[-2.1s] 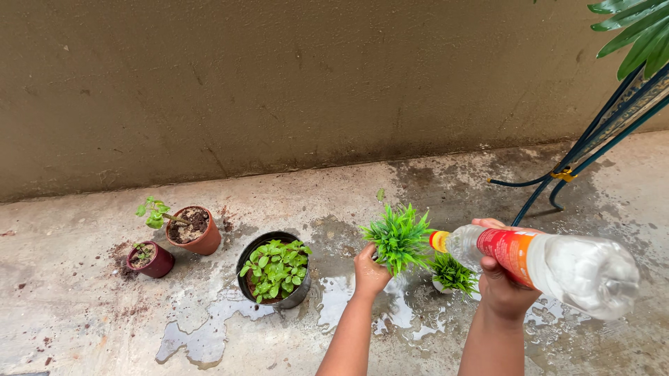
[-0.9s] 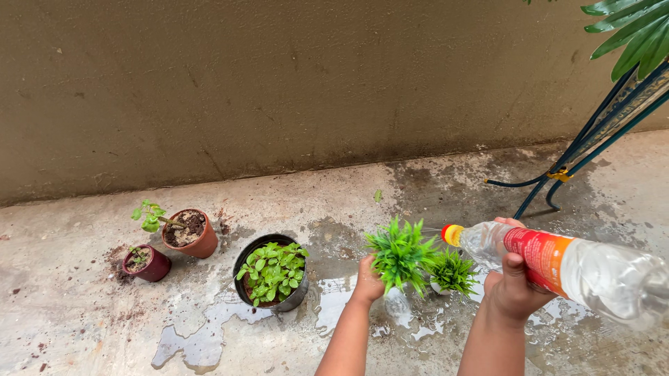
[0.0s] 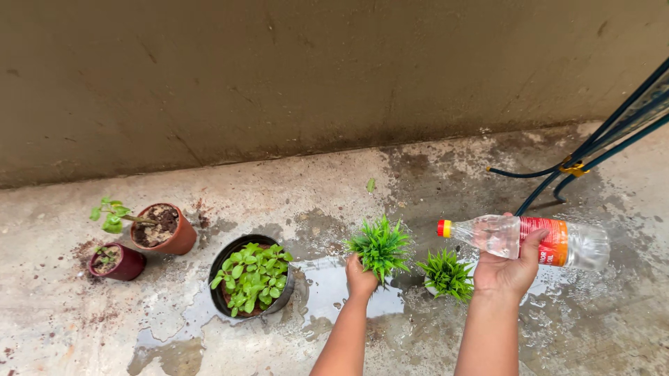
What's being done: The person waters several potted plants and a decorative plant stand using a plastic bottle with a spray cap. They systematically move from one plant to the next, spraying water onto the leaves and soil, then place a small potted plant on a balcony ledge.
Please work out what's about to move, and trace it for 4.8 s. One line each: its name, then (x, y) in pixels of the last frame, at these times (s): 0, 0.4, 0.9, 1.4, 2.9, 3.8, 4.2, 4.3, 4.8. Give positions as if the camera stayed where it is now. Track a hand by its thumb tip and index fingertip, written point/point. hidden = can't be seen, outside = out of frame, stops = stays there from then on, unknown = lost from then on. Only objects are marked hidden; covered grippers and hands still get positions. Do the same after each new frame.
clear plastic bottle with red-orange label and yellow spray cap: (528, 240) (519, 238) (497, 235) (487, 263) (362, 234) (361, 244) (355, 242) (355, 240) (367, 237)
small spiky green plant in white pot: (380, 249) (400, 231) (409, 242) (409, 250) stops
left hand: (385, 263)/(370, 253) (396, 241)/(386, 233) (400, 258)/(382, 240) (315, 253)/(306, 252) (238, 267)/(236, 261) (244, 271)/(242, 266) (246, 270)/(247, 267) stops
right hand: (548, 235)/(518, 219) (546, 234)/(515, 222) (520, 231)/(503, 220) (507, 252)/(482, 234) (335, 233)/(376, 206) (336, 240)/(379, 216) (330, 241)/(370, 214) (332, 242)/(376, 212) (342, 237)/(385, 208)

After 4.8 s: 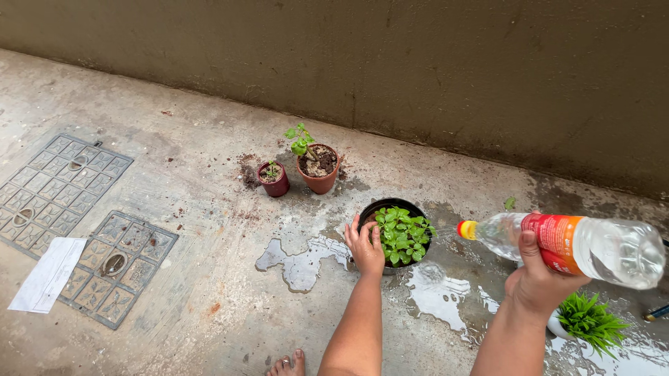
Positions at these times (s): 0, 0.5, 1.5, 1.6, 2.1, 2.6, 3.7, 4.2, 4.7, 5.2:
clear plastic bottle with red-orange label and yellow spray cap: (557, 243) (554, 242) (541, 233) (541, 233) (544, 240) (534, 243) (578, 248) (524, 248) (538, 249) (547, 248)
left hand: (377, 227)/(375, 226) (381, 228)/(377, 226) (381, 227)/(378, 225) (381, 227)/(379, 225) (378, 226)/(378, 225) (378, 226)/(377, 226) (357, 239)/(354, 231) (359, 268)/(352, 262) (343, 246)/(337, 246) (328, 230)/(323, 229)
right hand: (532, 232)/(590, 224) (530, 229)/(579, 230) (518, 222)/(559, 213) (514, 221)/(552, 215) (519, 227)/(576, 222) (506, 231)/(559, 222) (558, 229)/(600, 231) (496, 241)/(552, 225) (512, 236)/(573, 234) (530, 233)/(576, 235)

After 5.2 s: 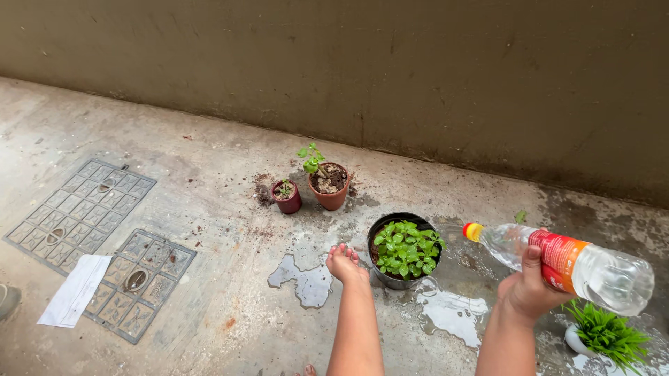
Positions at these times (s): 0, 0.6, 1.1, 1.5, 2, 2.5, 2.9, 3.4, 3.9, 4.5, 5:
clear plastic bottle with red-orange label and yellow spray cap: (556, 261) (544, 258) (560, 263) (552, 257) (557, 263) (556, 262) (549, 260) (541, 259) (548, 256) (529, 252) (552, 256)
left hand: (340, 249)/(335, 248) (341, 240)/(342, 238) (341, 237)/(344, 236) (341, 236)/(343, 235) (341, 236)/(344, 234) (342, 235)/(345, 234) (342, 234)/(345, 233) (345, 233)/(348, 232) (338, 237)/(341, 235) stops
right hand: (537, 246)/(584, 248) (519, 244)/(578, 246) (538, 250)/(599, 256) (530, 245)/(575, 242) (536, 250)/(582, 251) (535, 250)/(584, 250) (528, 252)/(571, 244) (519, 253)/(565, 242) (524, 248)/(560, 237) (506, 246)/(541, 236) (526, 243)/(582, 240)

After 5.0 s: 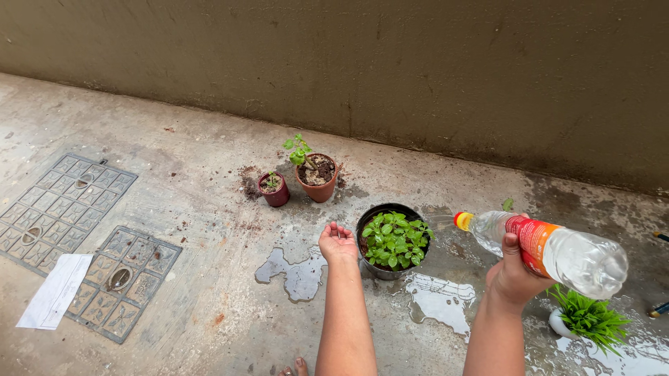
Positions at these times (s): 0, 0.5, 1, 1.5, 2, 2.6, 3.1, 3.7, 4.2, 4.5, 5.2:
clear plastic bottle with red-orange label and yellow spray cap: (537, 245) (526, 241) (517, 241) (527, 249) (524, 248) (526, 244) (444, 241) (351, 220) (308, 205) (305, 202) (296, 209)
left hand: (327, 227)/(329, 225) (328, 227)/(330, 226) (328, 227)/(331, 226) (328, 226)/(330, 225) (327, 228)/(328, 226) (326, 220)/(326, 218) (427, 260)/(441, 207) (378, 228)/(366, 203) (330, 204)/(311, 193) (327, 201)/(310, 193) (307, 200)/(292, 198)
right hand: (512, 233)/(567, 229) (505, 235)/(551, 222) (495, 237)/(533, 222) (502, 239)/(538, 228) (500, 242)/(532, 229) (503, 236)/(547, 223) (418, 249)/(436, 217) (424, 229)/(437, 197) (445, 226)/(450, 211) stops

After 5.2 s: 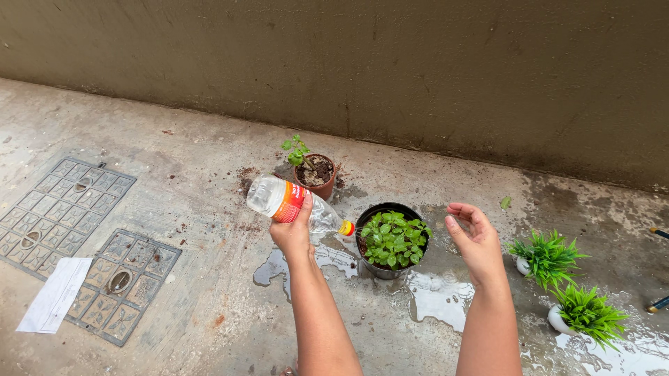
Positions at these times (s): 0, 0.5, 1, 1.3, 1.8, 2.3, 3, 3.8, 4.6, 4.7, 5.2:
clear plastic bottle with red-orange label and yellow spray cap: (296, 205) (299, 202) (300, 204) (316, 200) (300, 200) (328, 197) (308, 200) (286, 201) (404, 196) (407, 181) (397, 170)
left hand: (308, 196)/(292, 194) (312, 194)/(295, 193) (311, 191)/(298, 193) (329, 192)/(313, 191) (319, 192)/(300, 195) (345, 194)/(330, 190) (326, 193)/(307, 190) (311, 200)/(287, 186) (311, 171)/(305, 129) (279, 160)/(268, 141) (297, 178)/(301, 176)
right hand: (447, 220)/(451, 207) (446, 221)/(450, 207) (449, 220)/(452, 207) (451, 219)/(455, 206) (451, 220)/(455, 207) (451, 221)/(454, 208) (447, 222)/(451, 209) (384, 229)/(391, 193) (376, 191)/(409, 178) (379, 178)/(417, 165) (377, 166)/(409, 156)

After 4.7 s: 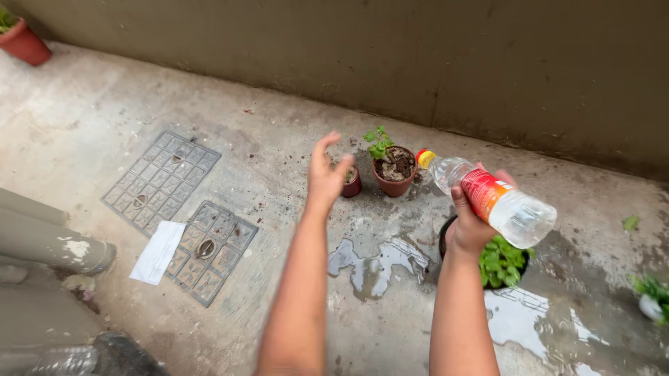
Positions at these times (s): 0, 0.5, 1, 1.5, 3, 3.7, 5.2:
clear plastic bottle with red-orange label and yellow spray cap: (486, 195) (474, 179) (469, 180) (469, 179) (465, 178) (468, 175) (478, 177)
left hand: (349, 163)/(339, 144) (362, 174)/(365, 172) (363, 153)/(377, 154) (367, 150)/(385, 151) (390, 166)/(387, 154) (388, 173)/(384, 157) (388, 188)/(383, 182)
right hand: (454, 190)/(499, 178) (451, 174)/(488, 164) (447, 176)/(478, 167) (446, 174)/(482, 168) (442, 173)/(476, 164) (447, 171)/(481, 161) (458, 171)/(489, 163)

